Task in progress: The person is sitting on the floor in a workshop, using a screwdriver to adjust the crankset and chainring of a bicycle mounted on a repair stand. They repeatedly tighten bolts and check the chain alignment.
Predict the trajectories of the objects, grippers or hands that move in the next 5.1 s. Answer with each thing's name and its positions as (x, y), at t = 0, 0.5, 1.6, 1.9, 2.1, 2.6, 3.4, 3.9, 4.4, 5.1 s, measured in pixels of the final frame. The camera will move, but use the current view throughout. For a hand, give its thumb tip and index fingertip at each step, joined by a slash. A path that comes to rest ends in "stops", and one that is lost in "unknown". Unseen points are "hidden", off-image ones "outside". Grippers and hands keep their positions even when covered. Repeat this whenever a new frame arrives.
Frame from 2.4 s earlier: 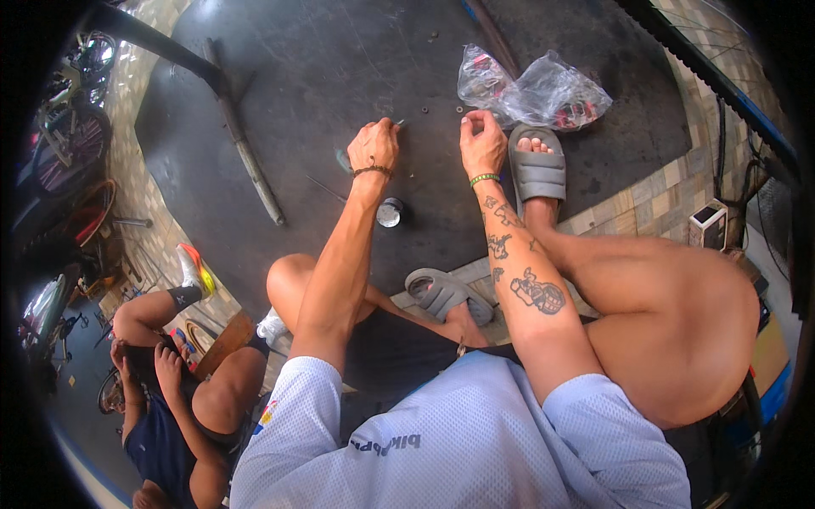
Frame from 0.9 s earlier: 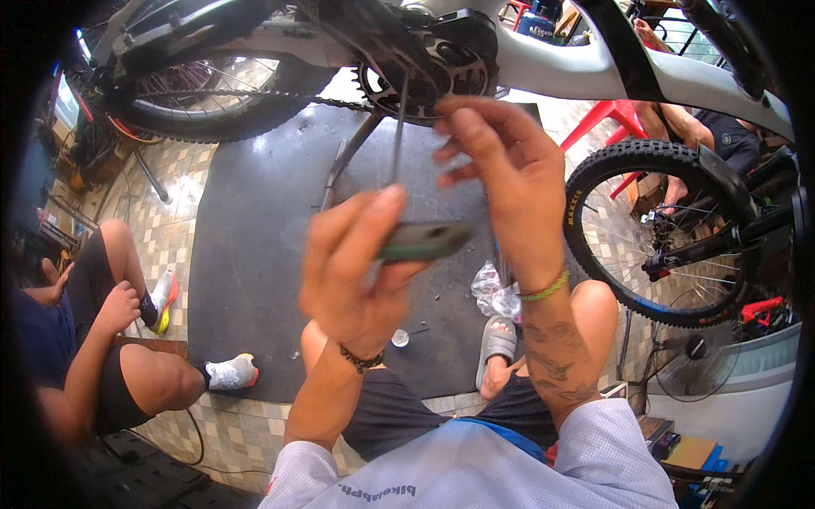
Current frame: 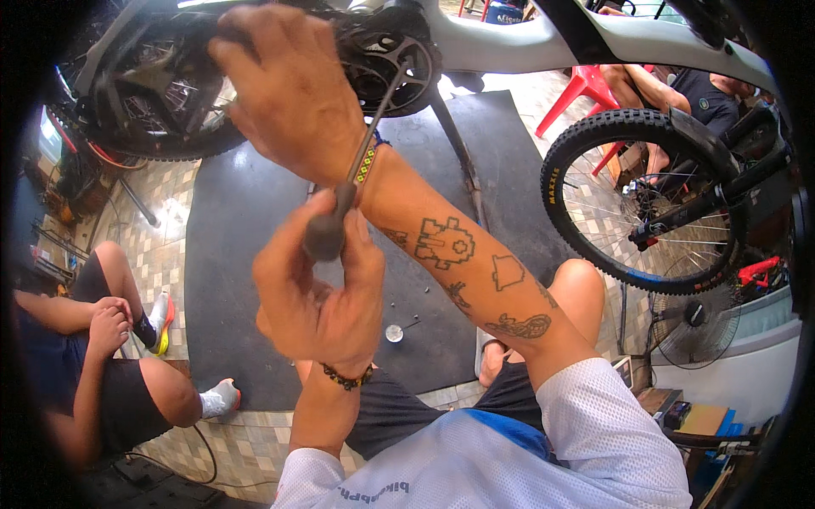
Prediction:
green and black T-handle hex wrench: (340, 210) (362, 144) (354, 130) (367, 153) (406, 154) (405, 156) (352, 142) (387, 182) (414, 172) (466, 183)
black bicycle crankset with pedal: (359, 61) (342, 68) stops
left hand: (354, 217)/(304, 200) (374, 154)/(341, 133) (381, 181)/(384, 144) (341, 201)/(309, 171) (391, 186)/(378, 147) (399, 193)/(363, 154) (408, 197)/(306, 163) (385, 145)/(365, 116) (409, 98)/(419, 87) (419, 108)/(411, 95)
right hand: (239, 93)/(221, 50) (301, 175)/(278, 148) (393, 81)/(363, 85) (395, 82)/(369, 85) (397, 82)/(366, 85) (392, 79)/(358, 88) (405, 86)/(375, 89) (424, 73)/(428, 76) (436, 65)/(433, 40) (412, 39)/outside

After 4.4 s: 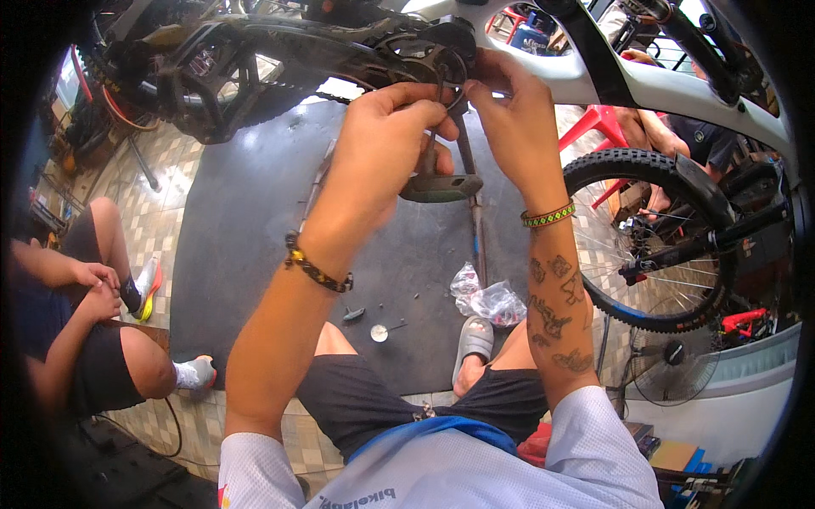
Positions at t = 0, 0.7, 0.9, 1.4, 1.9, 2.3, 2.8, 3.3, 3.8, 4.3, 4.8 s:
green and black T-handle hex wrench: (436, 176) (475, 196) (480, 190) (467, 187) (443, 186) (450, 190) (439, 220) (377, 242) (332, 260) (390, 279) (403, 276)
small metal chainring bolt: hidden hidden hidden hidden hidden hidden hidden hidden hidden (442, 285) (447, 301)
left hand: (444, 107)/(453, 99) (449, 118)/(443, 104) (458, 118)/(459, 109) (442, 110)/(440, 99) (437, 111)/(440, 99) (444, 112)/(443, 97) (440, 137)/(440, 114) (381, 200)/(379, 177) (328, 256)/(328, 240) (382, 292)/(386, 287) (366, 246)/(363, 242)
right hand: (471, 81)/(471, 56) (457, 54)/(467, 16) (428, 31)/(438, 10) (402, 23)/(450, 26) (419, 23)/(447, 23) (420, 27)/(442, 21) (443, 29)/(435, 9) (481, 16)/outside (435, 244)/(431, 248) (444, 288)/(445, 285) (449, 299)/(452, 296)

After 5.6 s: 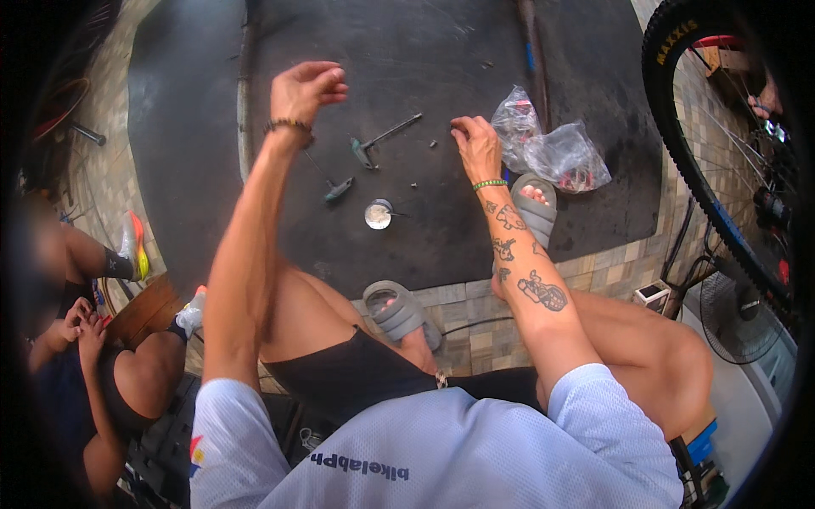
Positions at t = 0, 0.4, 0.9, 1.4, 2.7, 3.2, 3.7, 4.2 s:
small metal chainring bolt: (452, 129) (440, 110) (310, 150) (293, 159) (313, 162) (321, 168) (359, 114) (476, 181)
small metal washer ring: (343, 74) (406, 97) (312, 148) (300, 156) (320, 159) (327, 164) (359, 115) hidden
left hand: (338, 69)/(338, 68) (398, 100)/(400, 85) (303, 179)/(255, 163) (286, 195)/(228, 186) (305, 204)/(254, 188) (315, 201)/(260, 190) (334, 153)/(312, 129) (413, 149)/(414, 146)
right hand: (454, 130)/(457, 123) (443, 111)/(450, 107) (367, 179)/(303, 153) (352, 176)/(295, 155) (365, 179)/(321, 159) (366, 188)/(324, 163) (398, 129)/(375, 96) (475, 184)/(480, 179)

